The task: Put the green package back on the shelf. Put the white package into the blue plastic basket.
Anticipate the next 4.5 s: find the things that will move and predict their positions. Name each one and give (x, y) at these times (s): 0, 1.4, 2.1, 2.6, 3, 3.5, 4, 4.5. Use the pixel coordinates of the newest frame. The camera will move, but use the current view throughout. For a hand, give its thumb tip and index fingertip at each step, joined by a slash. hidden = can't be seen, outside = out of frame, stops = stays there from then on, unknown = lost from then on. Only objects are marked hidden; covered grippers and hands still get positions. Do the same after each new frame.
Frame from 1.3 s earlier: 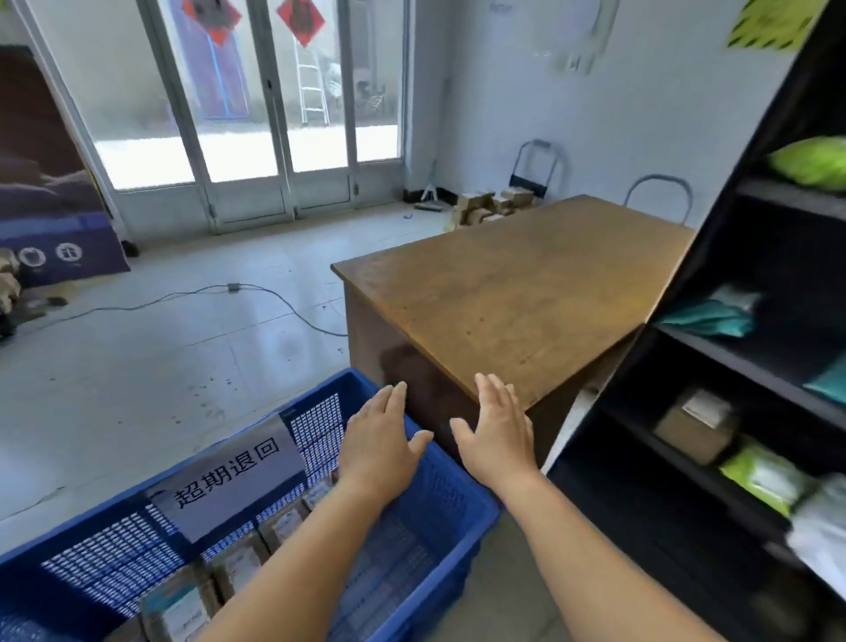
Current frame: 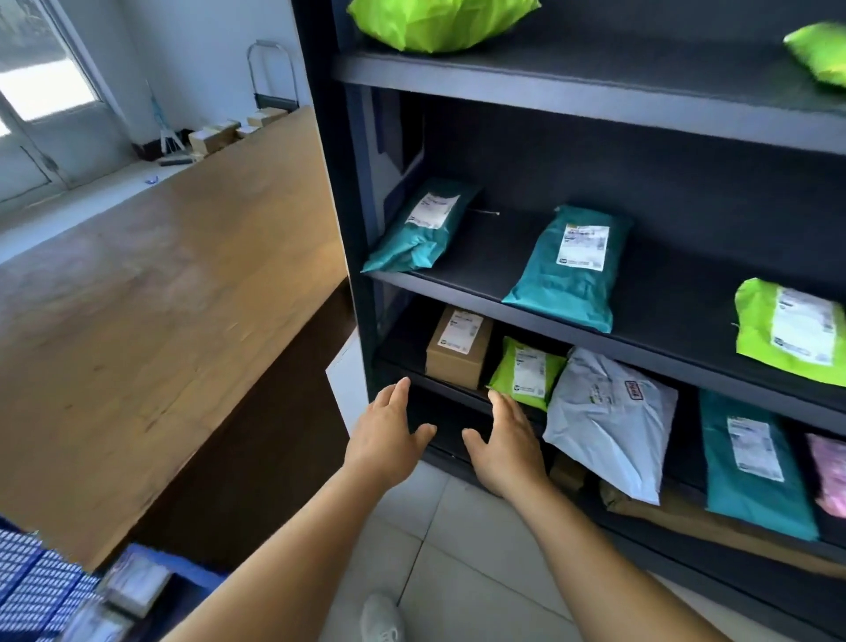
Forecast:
white plastic mailer with red-bordered sticker: (611, 420) (611, 420) (611, 420) (611, 420) (611, 420) (615, 419) (615, 426) (596, 464)
left hand: (433, 417)/(405, 367) (453, 374)/(449, 340) (502, 406)/(512, 373) (509, 404)/(505, 370) (573, 414)/(566, 380) (592, 420)/(582, 390) (589, 420)/(590, 384) (562, 442)/(570, 410)
right hand: (466, 423)/(493, 383) (466, 377)/(489, 351) (515, 401)/(540, 376) (516, 399)/(537, 374) (602, 420)/(636, 401) (634, 427)/(675, 422) (634, 429)/(665, 407) (625, 464)/(640, 430)

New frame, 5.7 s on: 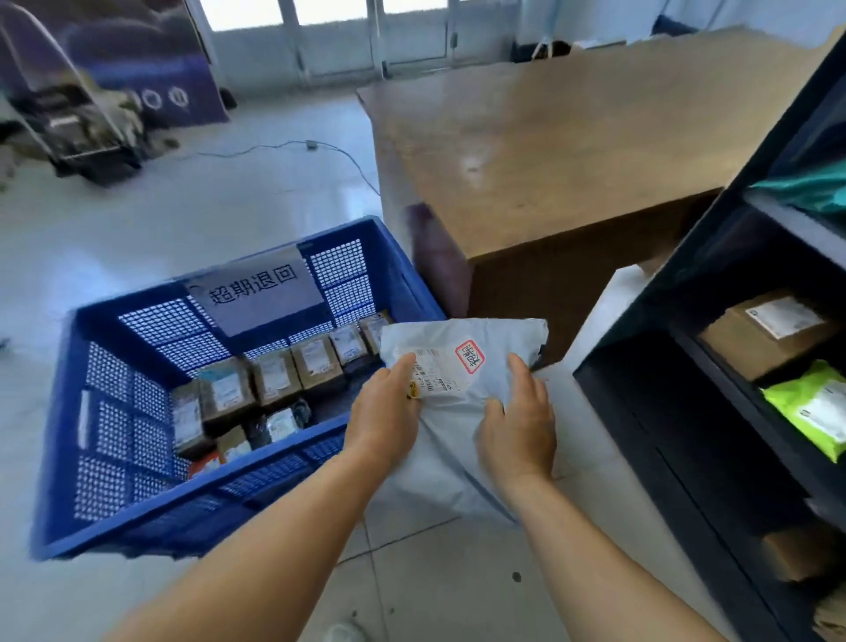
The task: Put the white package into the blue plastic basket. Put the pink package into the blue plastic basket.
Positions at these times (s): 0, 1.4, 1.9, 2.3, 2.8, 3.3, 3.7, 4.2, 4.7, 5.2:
white plastic mailer with red-bordered sticker: (456, 410) (347, 379) (349, 402) (346, 412) (349, 400) (349, 400) (349, 400) (349, 400) hidden hidden
left hand: (412, 387)/(406, 341) (321, 380)/(317, 372) (325, 403)/(322, 392) (336, 418)/(320, 400) (320, 367)/(299, 348) (328, 326)/(315, 292) (427, 349)/(425, 300) (707, 555)/(720, 461) outside outside
right hand: (498, 395)/(511, 348) (362, 357)/(358, 342) (366, 383)/(362, 372) (361, 405)/(360, 385) (334, 357)/(341, 330) (350, 321)/(369, 287) (452, 357)/(496, 324) (752, 597)/outside outside outside

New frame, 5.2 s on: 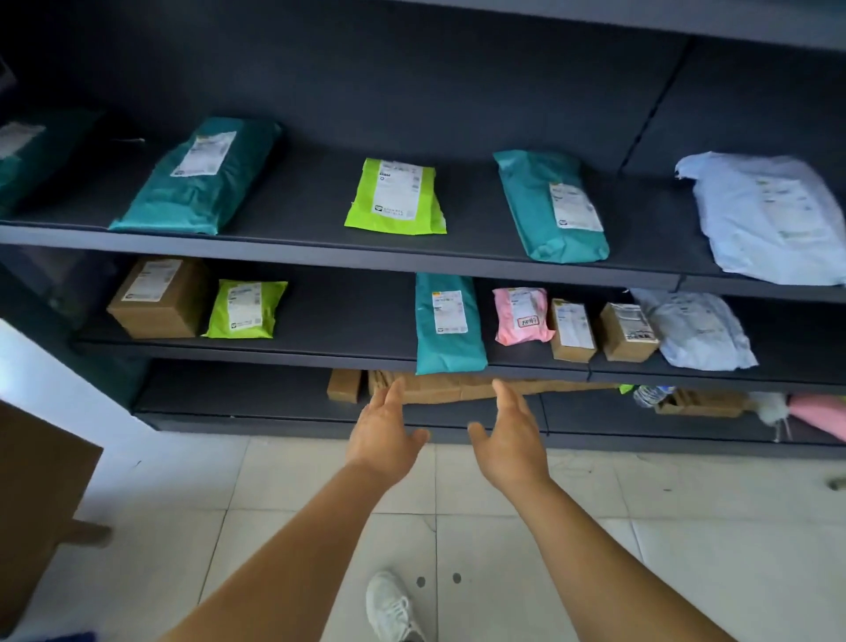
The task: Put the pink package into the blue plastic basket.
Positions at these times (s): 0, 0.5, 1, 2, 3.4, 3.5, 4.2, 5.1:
small pink plastic mailer: (522, 315) (522, 315) (522, 315) (524, 311) (322, 403) (252, 437) outside outside
left hand: (424, 426)/(398, 373) (441, 379)/(422, 339) (449, 361)/(442, 329) (519, 346)/(509, 317) (331, 434)/(301, 408) (268, 477)/(227, 445) outside outside
right hand: (471, 418)/(497, 374) (474, 370)/(492, 341) (465, 360)/(475, 334) (517, 337)/(530, 309) (339, 425)/(330, 376) (277, 462)/(264, 406) outside outside

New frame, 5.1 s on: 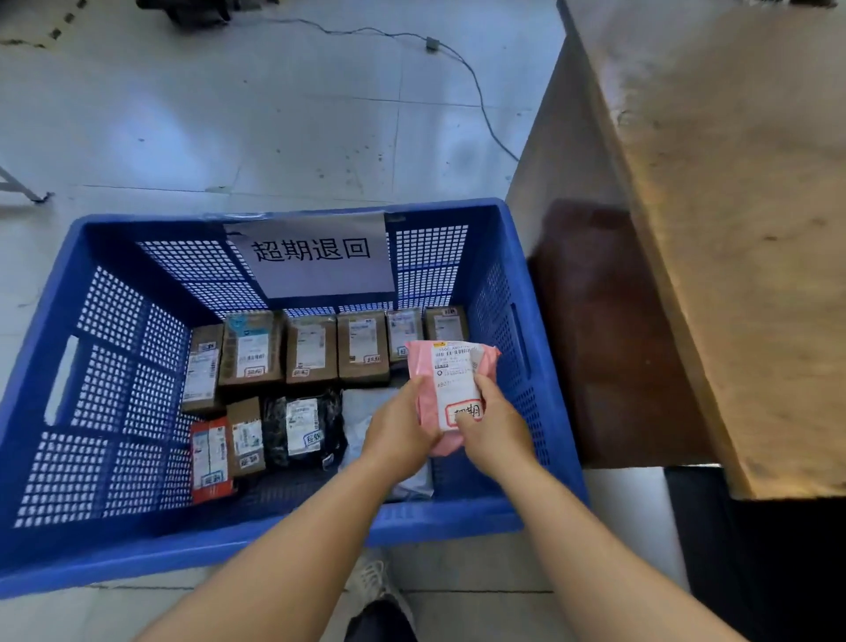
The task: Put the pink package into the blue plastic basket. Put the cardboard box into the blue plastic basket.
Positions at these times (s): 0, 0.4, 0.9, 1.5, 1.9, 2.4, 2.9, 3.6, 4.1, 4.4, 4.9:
small pink plastic mailer: (452, 388) (435, 393) (440, 412) (448, 394) (447, 392) (447, 392) (447, 392) (447, 392) hidden hidden hidden
left hand: (441, 424)/(423, 371) (431, 420)/(423, 388) (436, 426)/(433, 415) (449, 417)/(447, 399) (425, 396)/(419, 370) (416, 407)/(400, 355) (517, 610)/(524, 486) unknown
right hand: (459, 413)/(465, 368) (447, 410)/(446, 383) (454, 421)/(463, 392) (453, 416)/(457, 389) (445, 401)/(453, 374) (447, 405)/(472, 357) (585, 631)/(662, 560) unknown

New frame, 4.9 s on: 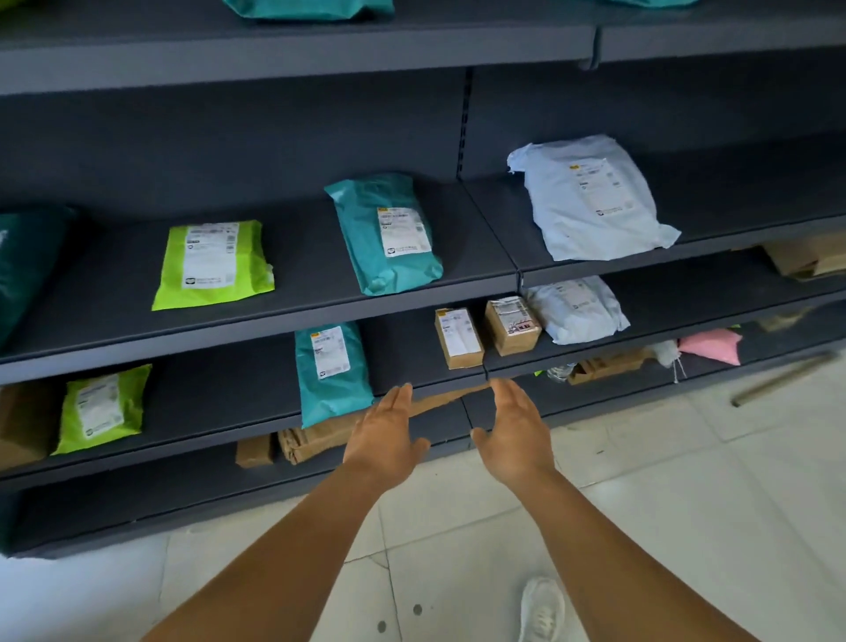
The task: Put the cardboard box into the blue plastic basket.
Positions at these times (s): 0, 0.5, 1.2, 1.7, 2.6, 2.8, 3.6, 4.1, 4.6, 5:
small cardboard box with red-bordered sticker: (512, 324) (512, 324) (512, 324) (512, 324) (512, 324) (511, 322) (506, 342) (356, 490) outside outside
left hand: (426, 433)/(405, 375) (465, 394)/(435, 360) (459, 369)/(448, 340) (464, 374)/(455, 351) (520, 345)/(492, 320) (522, 343)/(497, 316) (518, 360)/(504, 344) (379, 532)/(336, 515) outside unknown
right hand: (472, 423)/(497, 372) (498, 378)/(508, 343) (474, 363)/(478, 332) (476, 374)/(476, 341) (527, 337)/(538, 309) (531, 333)/(542, 309) (529, 349)/(528, 335) (392, 507)/(385, 479) outside outside

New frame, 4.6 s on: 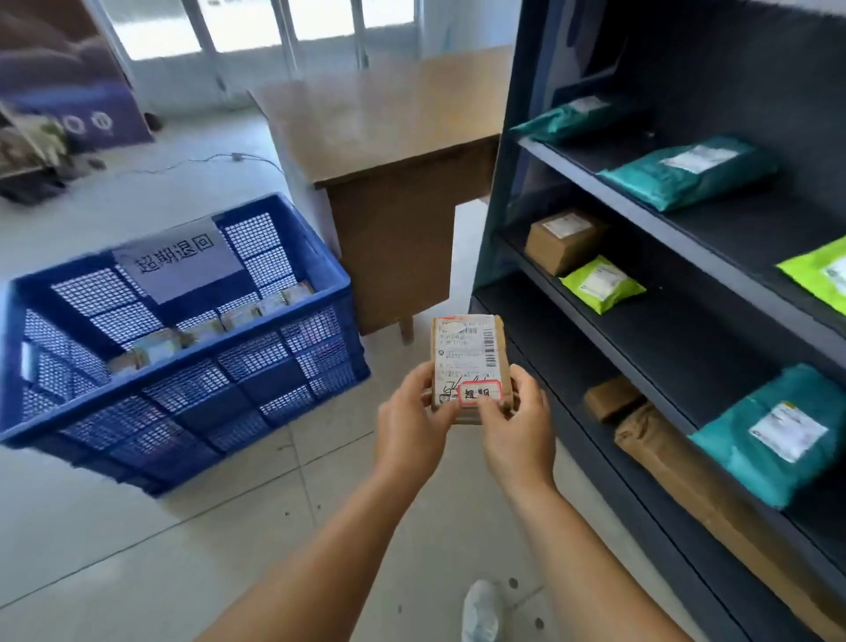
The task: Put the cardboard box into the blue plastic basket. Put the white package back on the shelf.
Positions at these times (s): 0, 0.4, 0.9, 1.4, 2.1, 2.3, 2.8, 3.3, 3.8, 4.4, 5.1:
small cardboard box with red-bordered sticker: (469, 364) (341, 264) (257, 214) (240, 214) (296, 312) (312, 330) (326, 347) (322, 343) (279, 293) hidden hidden
left hand: (461, 402)/(449, 361) (341, 289)/(326, 266) (261, 234)/(246, 218) (239, 224)/(235, 219) (290, 310)/(290, 313) (306, 327)/(307, 329) (320, 351)/(324, 351) (310, 343)/(313, 339) (265, 290)/(256, 278) (276, 248)/(274, 220) (469, 345)/(487, 293)
right hand: (488, 391)/(509, 361) (359, 285)/(374, 263) (276, 225)/(287, 207) (253, 218)/(264, 211) (301, 309)/(308, 311) (317, 326)/(325, 326) (335, 349)/(337, 349) (326, 345)/(326, 342) (277, 288)/(286, 269) (295, 252)/(316, 225) (490, 363)/(548, 342)

